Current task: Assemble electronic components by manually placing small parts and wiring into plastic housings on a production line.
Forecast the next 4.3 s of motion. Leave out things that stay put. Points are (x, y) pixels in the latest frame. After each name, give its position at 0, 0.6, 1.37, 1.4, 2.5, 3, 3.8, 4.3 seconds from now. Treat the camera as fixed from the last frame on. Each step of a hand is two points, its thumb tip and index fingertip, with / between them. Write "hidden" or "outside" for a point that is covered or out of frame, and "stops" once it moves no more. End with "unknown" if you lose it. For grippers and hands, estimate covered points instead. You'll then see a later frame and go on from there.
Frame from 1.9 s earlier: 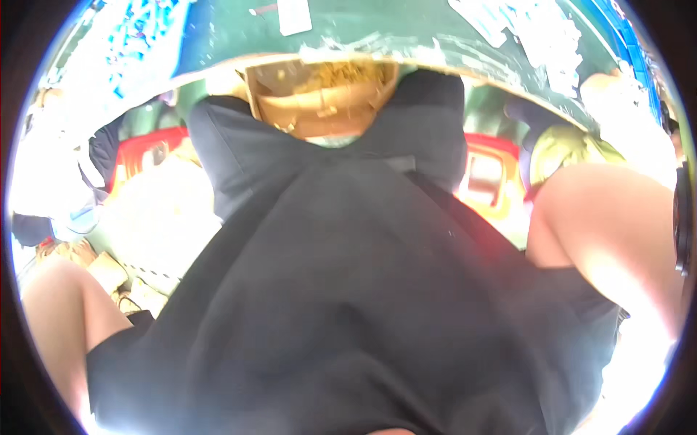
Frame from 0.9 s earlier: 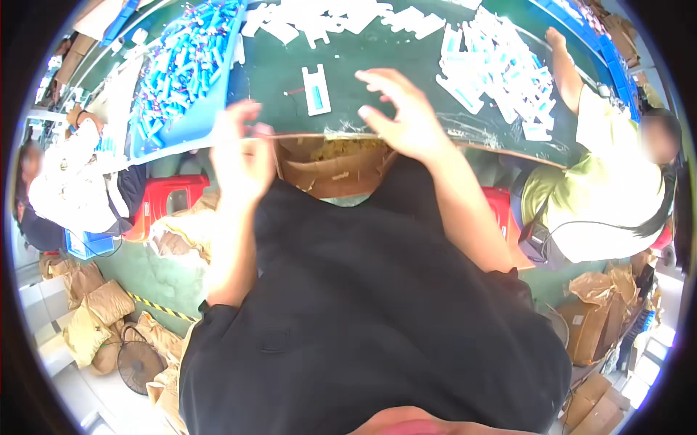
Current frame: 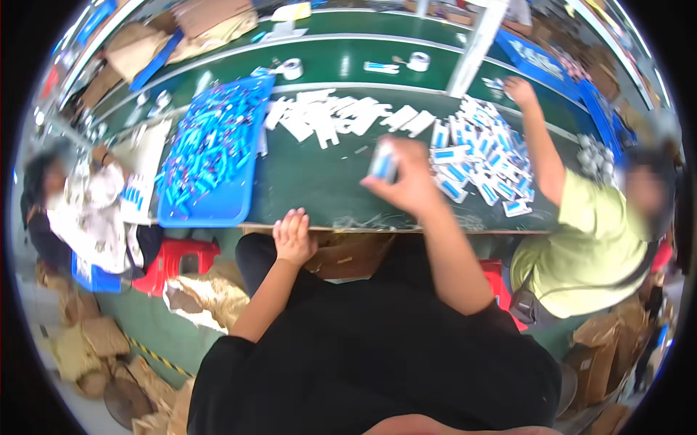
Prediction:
blue battery with wires: hidden hidden hidden hidden (343, 132) (374, 116) (372, 125) (361, 137)
blue battery with wires: hidden hidden hidden hidden (255, 171) (341, 196) stops
left hand: (308, 232)/(305, 215) (318, 231)/(314, 213) (308, 159)/(283, 138) (308, 159)/(283, 137) (308, 164)/(301, 161) (300, 167)/(299, 171) (312, 171)/(313, 163) (306, 177)/(310, 176)
right hand: (370, 182)/(388, 141) (345, 158)/(340, 132) (322, 152)/(316, 150) (315, 150)/(309, 148) (352, 129)/(350, 122) (382, 117)/(380, 113) (379, 119)/(381, 112) (367, 133)/(365, 127)

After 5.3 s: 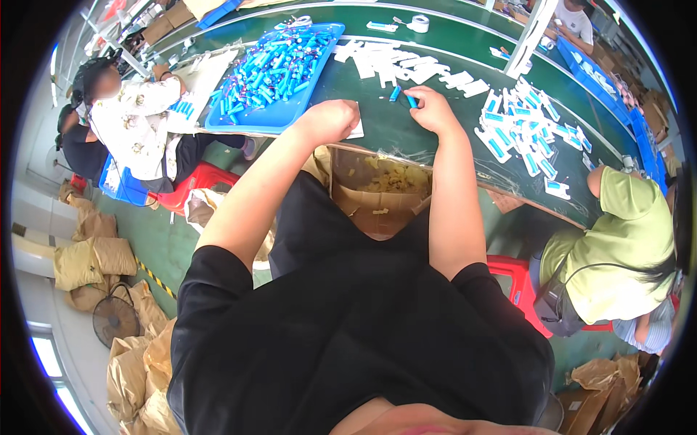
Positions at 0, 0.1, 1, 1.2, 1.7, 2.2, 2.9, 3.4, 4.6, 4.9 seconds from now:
white plastic housing: (355, 126) (355, 126) (365, 121) (365, 121) (363, 121) (365, 120) (361, 119) (368, 122) (541, 134) hidden
blue battery with wires: (412, 101) (414, 101) (420, 84) (379, 101) (367, 125) (370, 124) (365, 123) (372, 124) (543, 136) hidden
small yellow tape backing: hidden hidden (352, 97) (335, 97) (338, 97) hidden hidden hidden hidden hidden
left hand: (346, 128)/(347, 126) (348, 127)/(347, 126) (341, 100)/(341, 99) (331, 100)/(329, 99) (334, 102)/(331, 99) (373, 192)/(373, 190) (373, 224)/(366, 216) (367, 241)/(366, 234) (289, 93)/(289, 83) (356, 92)/(366, 80)
right hand: (411, 109)/(403, 92) (410, 108)/(407, 91) (412, 84)/(417, 74) (381, 111)/(381, 97) (369, 138)/(365, 125) (372, 122)/(370, 114) (363, 137)/(362, 116) (360, 140)/(366, 114) (532, 133)/(550, 127) (463, 95)/(468, 82)

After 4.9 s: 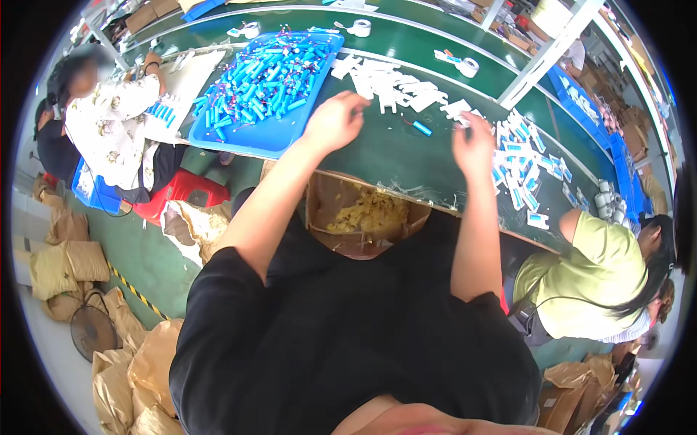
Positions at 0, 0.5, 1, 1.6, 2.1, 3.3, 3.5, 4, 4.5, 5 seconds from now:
blue battery with wires: (423, 128) (418, 131) (422, 133) (422, 137) (412, 138) (403, 135) (392, 147) (381, 152) (385, 156) (435, 137)
white plastic housing: hidden (390, 92) (376, 147) (378, 149) (385, 147) (384, 146) (384, 146) (379, 145) (379, 147) (424, 129)
small yellow tape backing: hidden hidden hidden hidden hidden (381, 126) (361, 114) hidden hidden hidden
left hand: (355, 117)/(367, 105) (382, 101)/(398, 92) (364, 127)/(367, 105) (370, 155)/(370, 154) (376, 148)/(381, 142) (381, 130)/(379, 125) (366, 116)/(361, 112) (359, 117)/(357, 117) (351, 214)/(344, 209) (359, 243)/(342, 237)
right hand: (461, 128)/(467, 115) (413, 131)/(411, 119) (413, 136)/(416, 123) (416, 147)/(413, 122) (404, 144)/(407, 130) (400, 140)/(401, 128) (393, 152)/(392, 138) (386, 164)/(382, 151) (381, 168)/(379, 153) (421, 145)/(431, 134)

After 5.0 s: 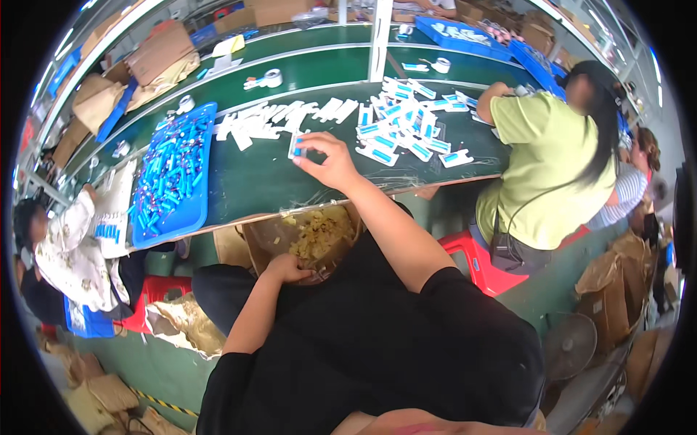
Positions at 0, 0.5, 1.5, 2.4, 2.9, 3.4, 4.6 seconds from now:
blue battery with wires: (298, 148) (437, 96) hidden hidden hidden hidden hidden
white plastic housing: (296, 146) (435, 96) hidden hidden hidden hidden hidden
blue battery with wires: hidden hidden hidden hidden (194, 192) (219, 166) (332, 165)
left hand: (311, 272)/(297, 274) (314, 267)/(310, 267) (308, 261)/(305, 264) (307, 140)/(299, 126) (317, 147)/(309, 131) (321, 149)/(319, 145) (277, 198)/(277, 197)
right hand: (300, 160)/(302, 147) (426, 93)/(435, 87) (217, 427)/(194, 413) (209, 163)/(203, 160) (200, 197)/(193, 190) (203, 174)/(203, 167) (328, 171)/(330, 157)

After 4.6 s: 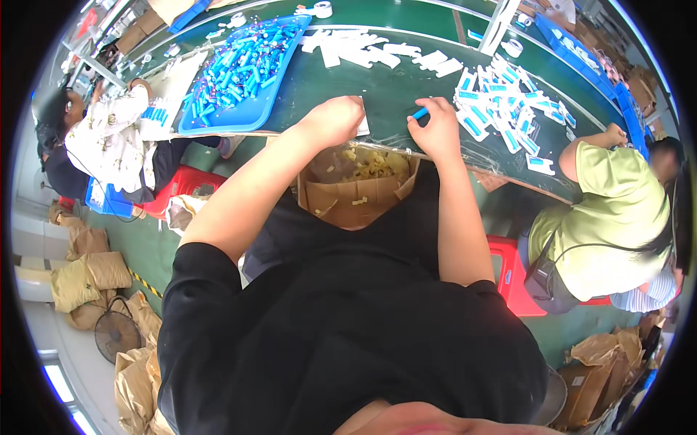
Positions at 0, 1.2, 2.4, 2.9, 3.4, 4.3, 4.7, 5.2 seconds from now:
white plastic housing: (360, 120) (361, 113) (511, 80) hidden hidden hidden hidden hidden
blue battery with wires: (419, 113) (369, 110) (515, 85) hidden hidden hidden hidden hidden
cardboard box of yellow scraps: (355, 186) (355, 186) (359, 186) (367, 186) (368, 187) (381, 191) (362, 190) (362, 190)
left hand: (351, 124)/(351, 123) (322, 124)/(324, 127) (341, 206)/(333, 206) (358, 233)/(352, 229) (353, 242)/(352, 237) (370, 70)/(363, 51) (372, 70)/(372, 64) (377, 69)/(373, 62)
right hand: (413, 117)/(420, 104) (372, 122)/(368, 113) (494, 80)/(512, 75) (387, 208)/(391, 204) (387, 244)/(384, 235) (376, 218)/(378, 218) (295, 109)/(291, 108) (272, 75)/(268, 74)

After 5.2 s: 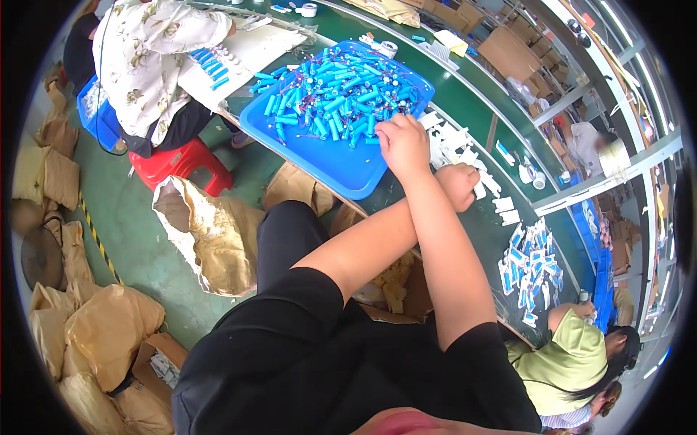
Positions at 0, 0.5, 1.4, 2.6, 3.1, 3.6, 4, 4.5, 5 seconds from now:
blue battery with wires: (374, 140) (413, 167) (387, 168) (476, 234) (473, 231) (468, 218) (443, 224) (441, 228) (450, 223)
small yellow tape backing: hidden hidden hidden hidden hidden (450, 204) (442, 172) (379, 302) hidden
left hand: (468, 193)/(470, 185) (464, 200)/(467, 190) (461, 195)/(463, 190) (435, 218)/(436, 219) (433, 217)/(435, 217) (443, 200)/(444, 198) (437, 174)/(437, 172) (384, 290)/(381, 293) (396, 288)/(400, 296)
right hand: (381, 133)/(379, 129) (425, 164)/(416, 156) (391, 154)/(377, 154) (465, 235)/(483, 215) (467, 232)/(476, 224) (460, 228)/(467, 218) (437, 237)/(445, 224) (431, 243)/(441, 228) (441, 231)/(454, 222)

